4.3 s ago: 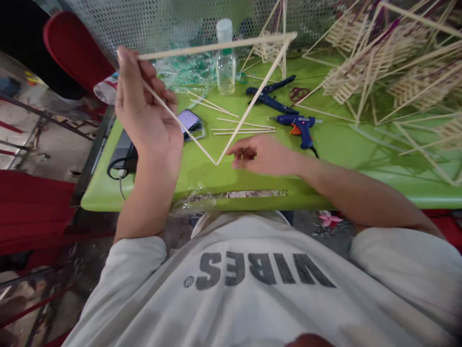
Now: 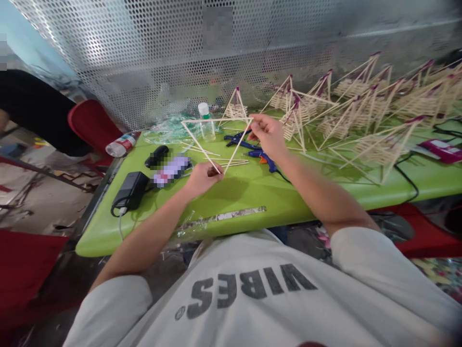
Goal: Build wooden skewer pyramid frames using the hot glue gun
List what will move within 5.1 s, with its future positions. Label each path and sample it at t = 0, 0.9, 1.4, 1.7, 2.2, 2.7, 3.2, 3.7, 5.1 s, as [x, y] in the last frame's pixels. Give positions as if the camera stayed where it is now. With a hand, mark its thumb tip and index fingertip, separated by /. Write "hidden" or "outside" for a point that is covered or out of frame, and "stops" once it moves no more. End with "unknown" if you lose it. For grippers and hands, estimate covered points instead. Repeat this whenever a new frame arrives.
triangular wooden skewer frame: [219, 138] [219, 138] [219, 137] [219, 138] [219, 137] [219, 137] [224, 125] [224, 123] [217, 116]
left hand: [225, 177]/[222, 174] [222, 175]/[218, 171] [221, 175]/[219, 172] [221, 175]/[219, 173] [221, 176]/[218, 173] [221, 176]/[218, 173] [221, 164]/[215, 167] [217, 161]/[216, 164] [200, 151]/[197, 152]
right hand: [249, 122]/[248, 119] [247, 118]/[245, 125] [252, 118]/[248, 127] [251, 116]/[250, 128] [251, 117]/[250, 128] [257, 112]/[250, 127] [260, 111]/[256, 124] [262, 109]/[257, 122] [250, 119]/[251, 129]

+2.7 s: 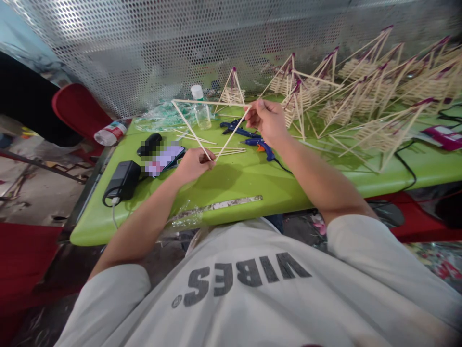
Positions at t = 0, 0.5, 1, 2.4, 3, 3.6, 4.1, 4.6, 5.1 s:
triangular wooden skewer frame: [213, 122] [218, 110] [219, 107] [210, 98] [215, 86] [211, 158] [180, 153] stops
left hand: [216, 164]/[213, 162] [216, 152]/[210, 155] [211, 148]/[211, 152] [194, 139]/[190, 140] [175, 134]/[176, 137] [191, 195]/[187, 195] [173, 196]/[169, 195] stops
right hand: [254, 94]/[246, 112] [257, 92]/[253, 108] [259, 90]/[254, 106] [246, 101]/[248, 114] [238, 123]/[248, 130] [245, 171]/[246, 170] [256, 184]/[252, 190] [254, 183]/[255, 188] [257, 182]/[254, 187]

